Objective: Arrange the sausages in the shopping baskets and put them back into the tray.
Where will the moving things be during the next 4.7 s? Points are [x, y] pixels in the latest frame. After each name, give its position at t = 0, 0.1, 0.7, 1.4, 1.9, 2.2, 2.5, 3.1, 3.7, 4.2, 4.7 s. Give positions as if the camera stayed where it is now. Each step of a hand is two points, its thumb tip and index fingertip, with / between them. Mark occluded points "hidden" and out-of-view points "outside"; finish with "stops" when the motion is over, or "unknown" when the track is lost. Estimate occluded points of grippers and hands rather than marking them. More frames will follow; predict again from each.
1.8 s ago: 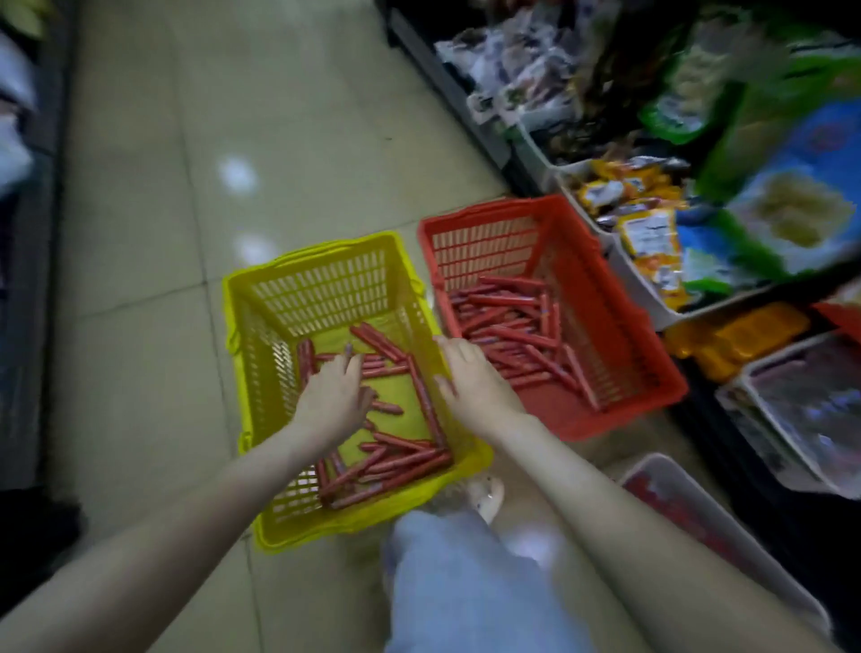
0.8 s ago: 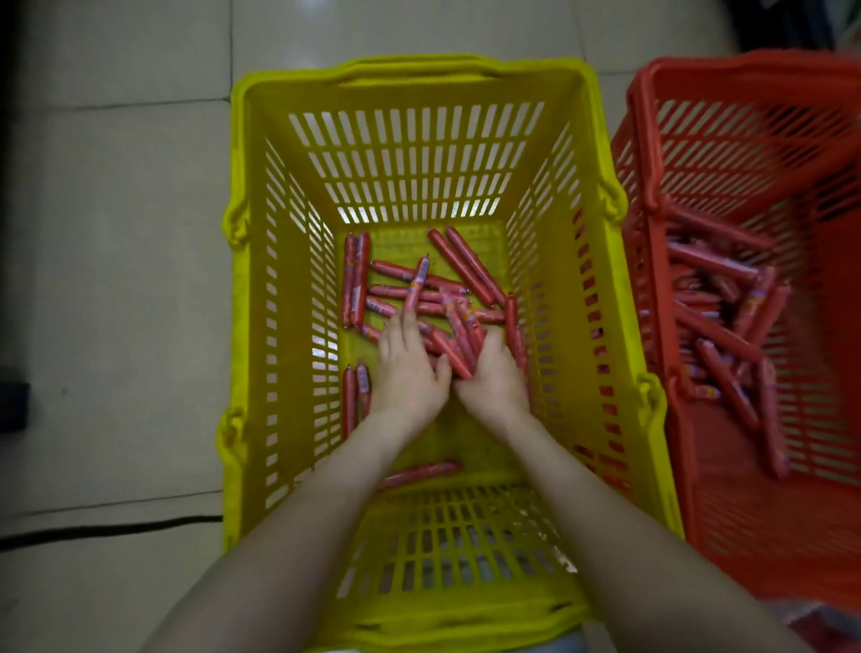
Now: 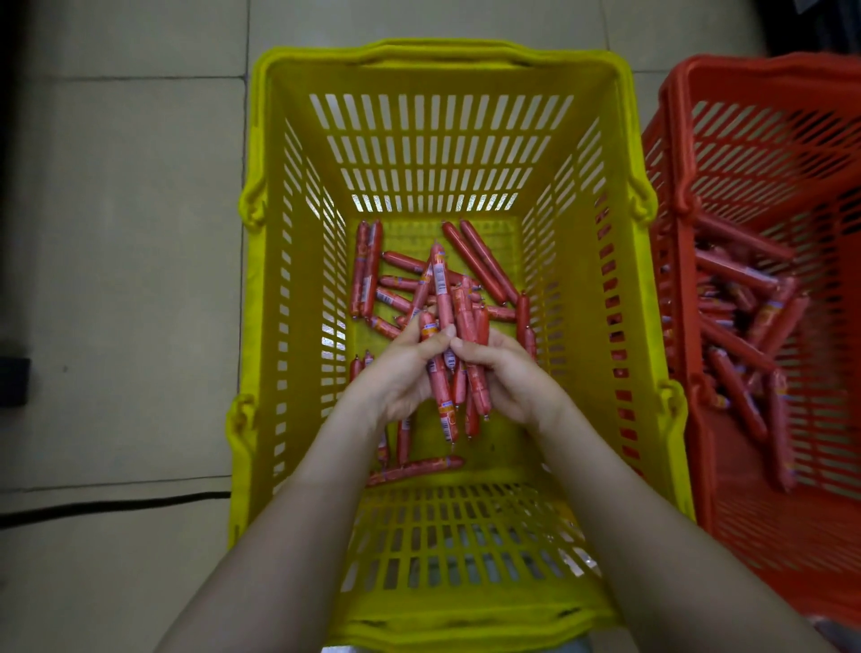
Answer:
bunch of red sausages: [452, 353] [458, 346] hidden outside outside outside outside outside hidden hidden hidden

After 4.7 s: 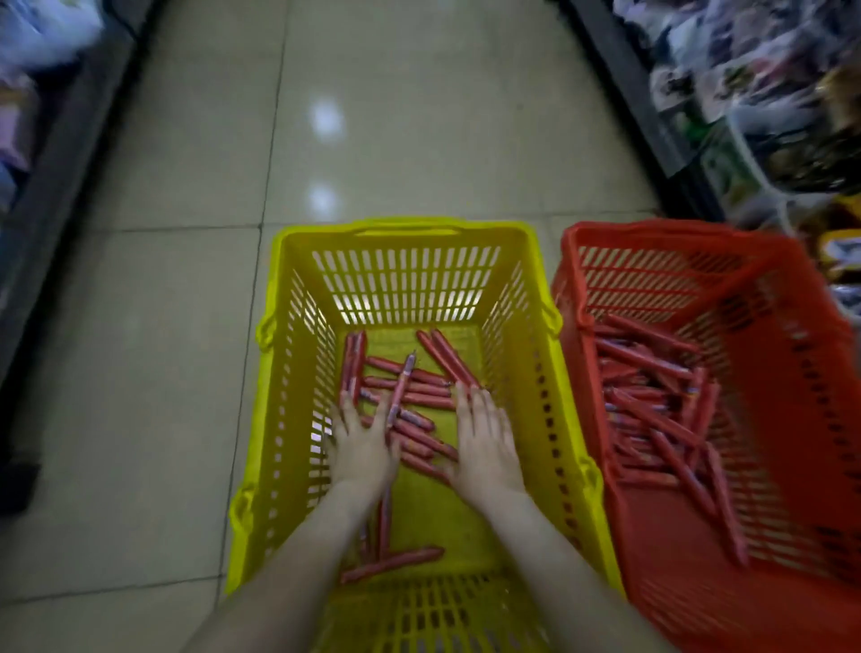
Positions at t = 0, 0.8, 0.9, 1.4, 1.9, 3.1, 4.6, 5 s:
bunch of red sausages: [408, 428] [416, 414] [420, 412] [413, 402] [404, 422] hidden outside outside
left hand: [398, 435]/[383, 386] [412, 427]/[396, 412] [413, 416]/[393, 412] [397, 428]/[379, 390] [417, 444]/[414, 429] unknown
right hand: [435, 454]/[468, 376] [441, 469]/[444, 450] [444, 462]/[451, 450] [433, 444]/[431, 400] [443, 440]/[446, 407] unknown

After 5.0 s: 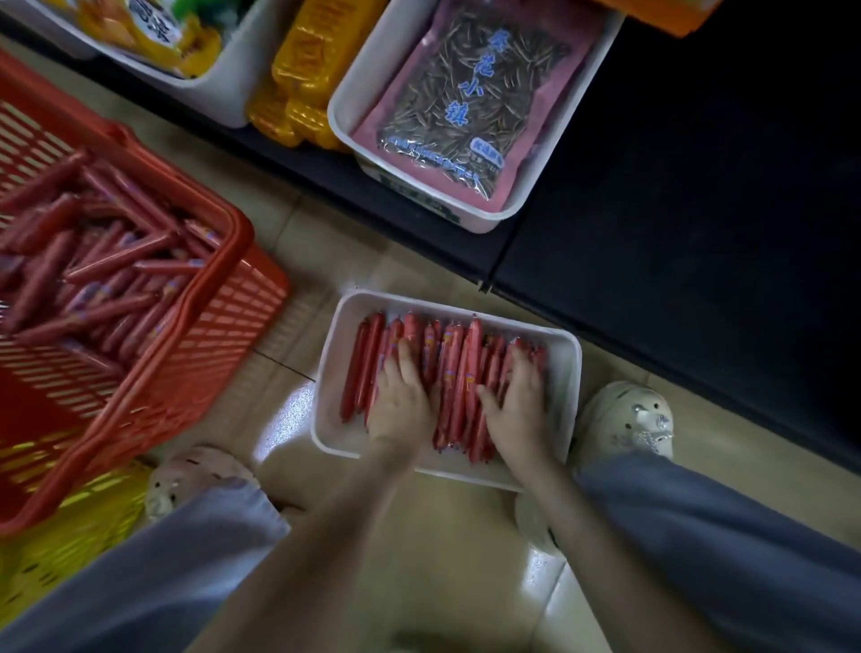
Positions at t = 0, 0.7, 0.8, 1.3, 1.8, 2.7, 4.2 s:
bunch of red sausages: hidden hidden hidden hidden hidden [0, 580] outside
left hand: [426, 375]/[396, 335] [450, 405]/[434, 356] [454, 408]/[436, 360] [380, 384]/[356, 320] unknown
right hand: [480, 388]/[508, 344] [462, 405]/[492, 360] [455, 404]/[491, 365] [423, 401]/[440, 321] unknown

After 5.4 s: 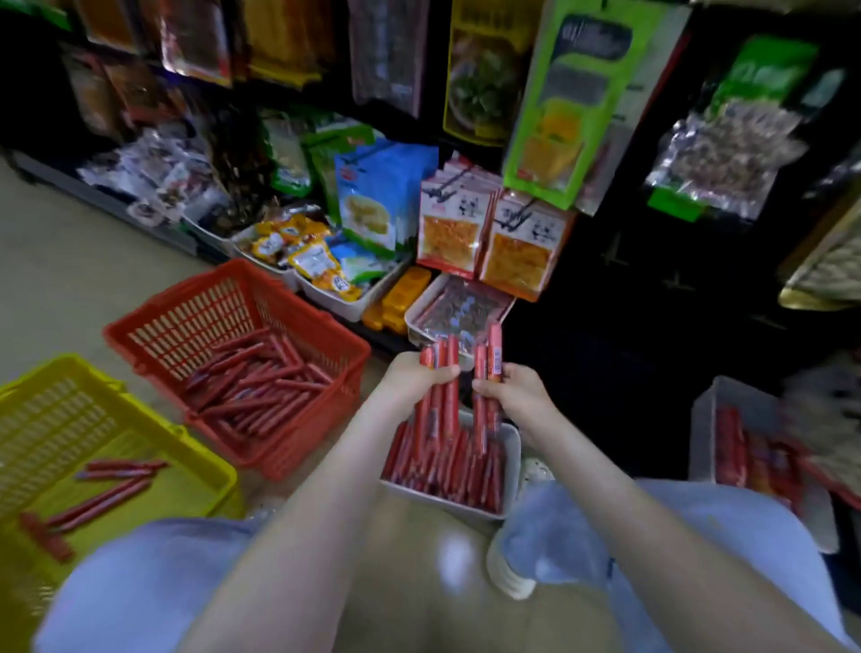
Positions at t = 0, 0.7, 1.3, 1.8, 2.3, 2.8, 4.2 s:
bunch of red sausages: [457, 390] [441, 445] [450, 449] hidden hidden hidden hidden
left hand: [457, 373]/[452, 370] [421, 443]/[403, 415] [442, 448]/[435, 423] [439, 417]/[428, 391] [147, 411]/[145, 375] outside [131, 511]/[103, 533]
right hand: [473, 390]/[475, 387] [471, 456]/[479, 431] [479, 474]/[493, 445] [454, 417]/[462, 392] [206, 382]/[199, 334] [93, 458]/[67, 421] [134, 499]/[127, 473]

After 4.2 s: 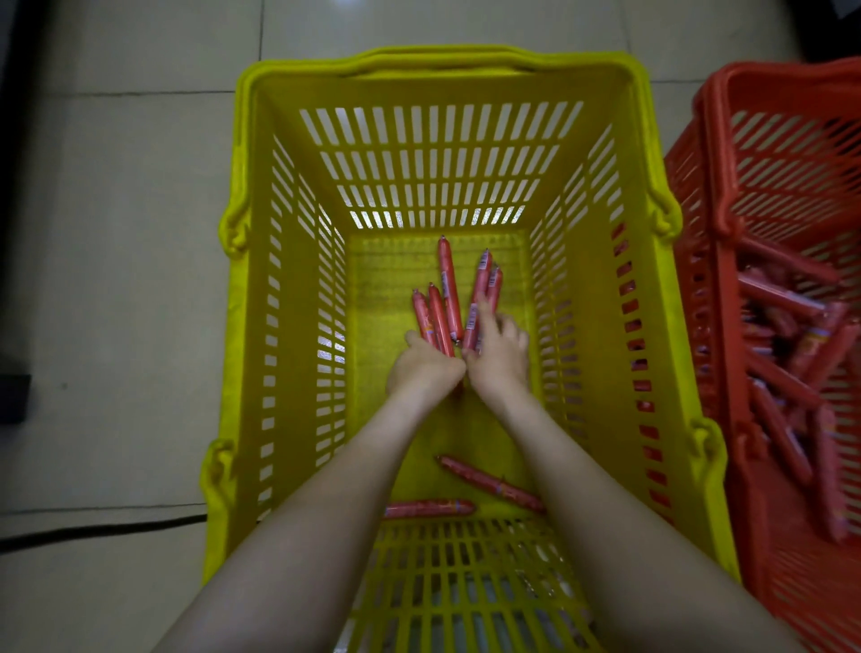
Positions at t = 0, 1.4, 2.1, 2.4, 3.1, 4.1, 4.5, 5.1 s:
bunch of red sausages: [455, 312] [435, 344] [491, 326] hidden hidden outside outside hidden
left hand: [456, 358]/[416, 344] [451, 367]/[440, 329] [519, 356]/[524, 323] unknown
right hand: [467, 344]/[484, 301] [444, 351]/[431, 339] [518, 324]/[506, 316] unknown

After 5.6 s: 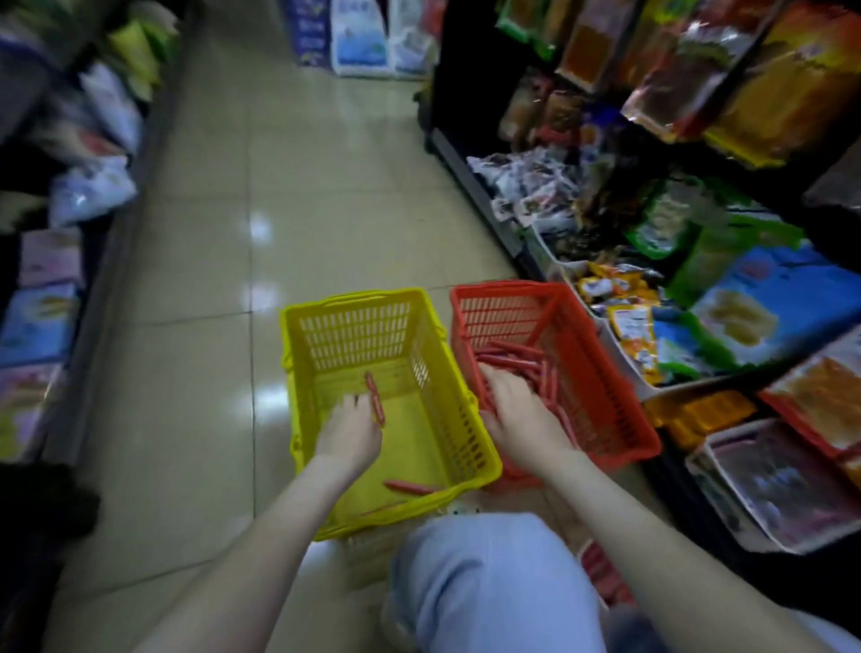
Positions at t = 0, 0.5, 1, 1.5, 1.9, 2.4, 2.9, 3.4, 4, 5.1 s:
bunch of three red sausages: hidden [414, 475] [379, 431] [352, 430] [359, 418] [350, 431] [349, 426] [415, 363] outside [710, 647]
left hand: [371, 421]/[366, 397] [367, 423]/[358, 393] [374, 434]/[366, 417] [361, 429]/[350, 425] [363, 422]/[361, 418] [355, 434]/[355, 430] [354, 429]/[354, 424] [416, 370]/[420, 364] outside [699, 623]/[681, 593]
right hand: [482, 412]/[484, 364] [403, 481]/[388, 451] [374, 428]/[372, 410] [388, 421]/[384, 412] [372, 441]/[373, 422] [378, 499]/[376, 459] [386, 471]/[371, 463] [433, 380]/[429, 369] outside outside

